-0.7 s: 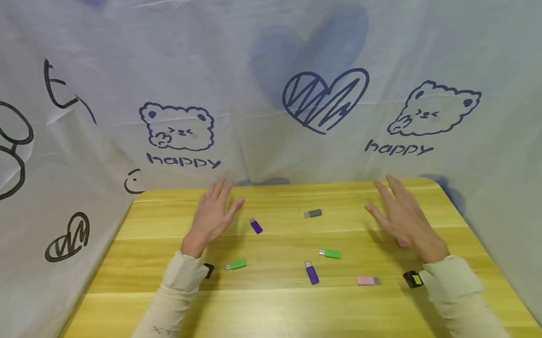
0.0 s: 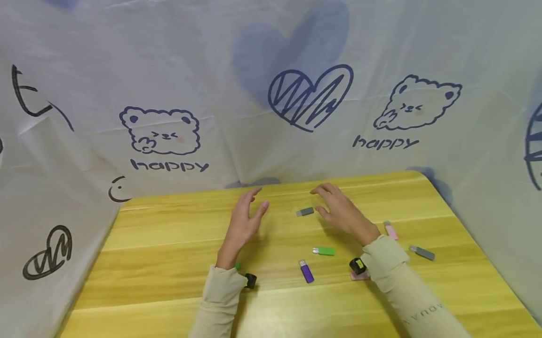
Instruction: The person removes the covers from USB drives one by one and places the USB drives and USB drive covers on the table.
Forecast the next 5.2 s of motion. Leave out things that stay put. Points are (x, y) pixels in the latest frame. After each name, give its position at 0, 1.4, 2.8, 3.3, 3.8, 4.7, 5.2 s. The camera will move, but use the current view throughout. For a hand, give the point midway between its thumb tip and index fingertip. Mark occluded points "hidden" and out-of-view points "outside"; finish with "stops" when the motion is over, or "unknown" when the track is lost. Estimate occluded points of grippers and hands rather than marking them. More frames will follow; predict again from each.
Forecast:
gray USB drive: (307, 211) (305, 200) (290, 211) (302, 208) (308, 204) (304, 204) (304, 204)
clear USB cap: (299, 214) (299, 198) (283, 210) (267, 201) (267, 203) (266, 205) (271, 211)
left hand: (263, 193) (273, 201) (283, 205) (265, 199) (266, 201) (266, 202) (270, 207)
right hand: (310, 199) (301, 198) (288, 208) (301, 206) (304, 200) (301, 200) (309, 195)

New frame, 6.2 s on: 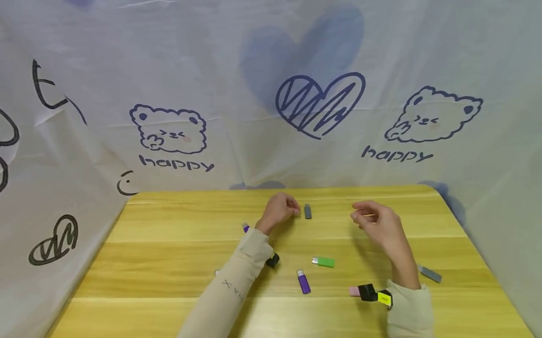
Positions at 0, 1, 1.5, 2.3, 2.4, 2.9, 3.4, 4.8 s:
green USB drive: (324, 262) (324, 262) (324, 262) (320, 261) (320, 261) (320, 254) (318, 236) (305, 231)
clear USB cap: (315, 260) (315, 260) (315, 260) (313, 260) (314, 260) (314, 253) (311, 234) (298, 228)
left hand: (296, 208) (284, 201) (267, 208) (274, 210) (274, 210) (277, 211) (286, 216) (296, 225)
right hand: (346, 208) (347, 210) (333, 225) (317, 256) (317, 257) (317, 251) (314, 233) (302, 228)

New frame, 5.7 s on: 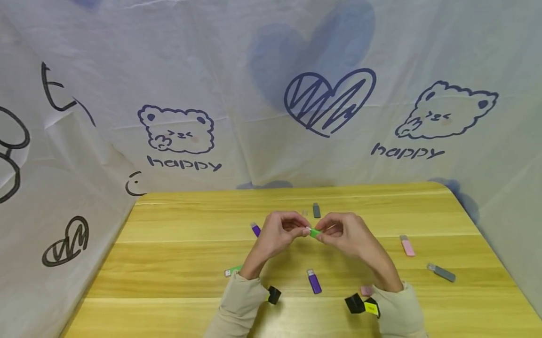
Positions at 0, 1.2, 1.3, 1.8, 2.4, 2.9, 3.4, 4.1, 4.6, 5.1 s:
green USB drive: (315, 233) (292, 208) stops
clear USB cap: (308, 230) (268, 214) (268, 214) (266, 216) (278, 211) (279, 213) (279, 212) (279, 213) (279, 213) hidden
pink USB drive: (407, 246) (407, 246) (407, 246) (407, 246) (407, 246) (407, 246) (407, 246) (407, 246) (404, 242) (399, 229)
clear USB cap: (404, 238) (404, 238) (404, 238) (404, 238) (404, 238) hidden hidden hidden (400, 238) (394, 225)
left hand: (307, 226) (267, 212) (267, 212) (265, 213) (276, 208) (278, 209) (278, 206) (272, 207) (274, 209) (281, 214)
right hand: (313, 231) (290, 202) (289, 203) (291, 205) (322, 204) (371, 215) (393, 215) (397, 227) (394, 237) (385, 224)

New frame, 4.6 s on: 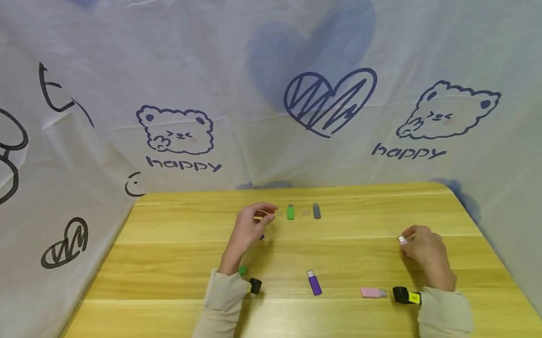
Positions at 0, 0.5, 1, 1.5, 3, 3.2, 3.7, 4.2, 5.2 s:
pink USB drive: (405, 243) (399, 230) (366, 218) (326, 227) (328, 230) (333, 228) (345, 208) stops
clear USB cap: (401, 238) (394, 226) (359, 216) (318, 225) (287, 219) (286, 218) (285, 218) (286, 221) (320, 209)
left hand: (274, 209) (281, 215) (292, 216) (306, 222) (288, 216) (285, 214) (283, 214) (285, 217) (317, 208)
right hand: (395, 237) (386, 225) (356, 212) (320, 223) (322, 227) (327, 222) (339, 203) (337, 203) (375, 205)

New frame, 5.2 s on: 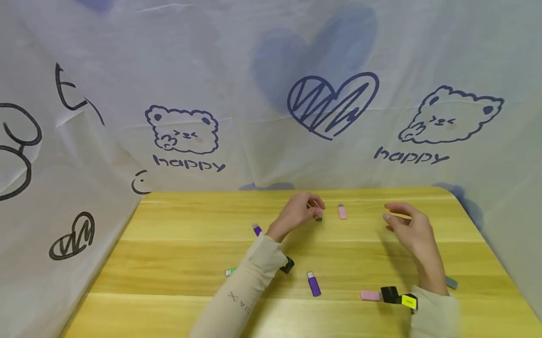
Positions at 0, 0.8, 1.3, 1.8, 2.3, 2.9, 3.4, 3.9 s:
clear USB cap: (322, 210) (334, 211) (331, 215) stops
pink USB drive: (370, 296) (370, 296) (370, 296) (370, 296) (370, 296) (370, 296) (366, 293) (362, 285)
left hand: (318, 210) (332, 211) (329, 201) (286, 206) (267, 203) stops
right hand: (376, 207) (403, 209) (403, 210) (385, 210) (368, 215) (350, 273) (353, 286) (348, 276)

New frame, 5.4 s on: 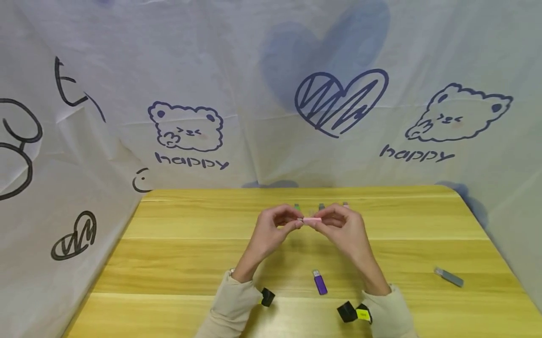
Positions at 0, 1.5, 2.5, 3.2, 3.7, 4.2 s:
pink USB drive: (312, 220) (317, 224) (370, 207) (369, 212) stops
clear USB cap: (301, 221) (296, 221) (287, 215) (302, 220) (351, 206) (358, 213)
left hand: (300, 218) (292, 215) (286, 212) (302, 217) (346, 203) (355, 209)
right hand: (308, 218) (314, 222) (365, 202) (368, 205) (401, 201) (425, 206)

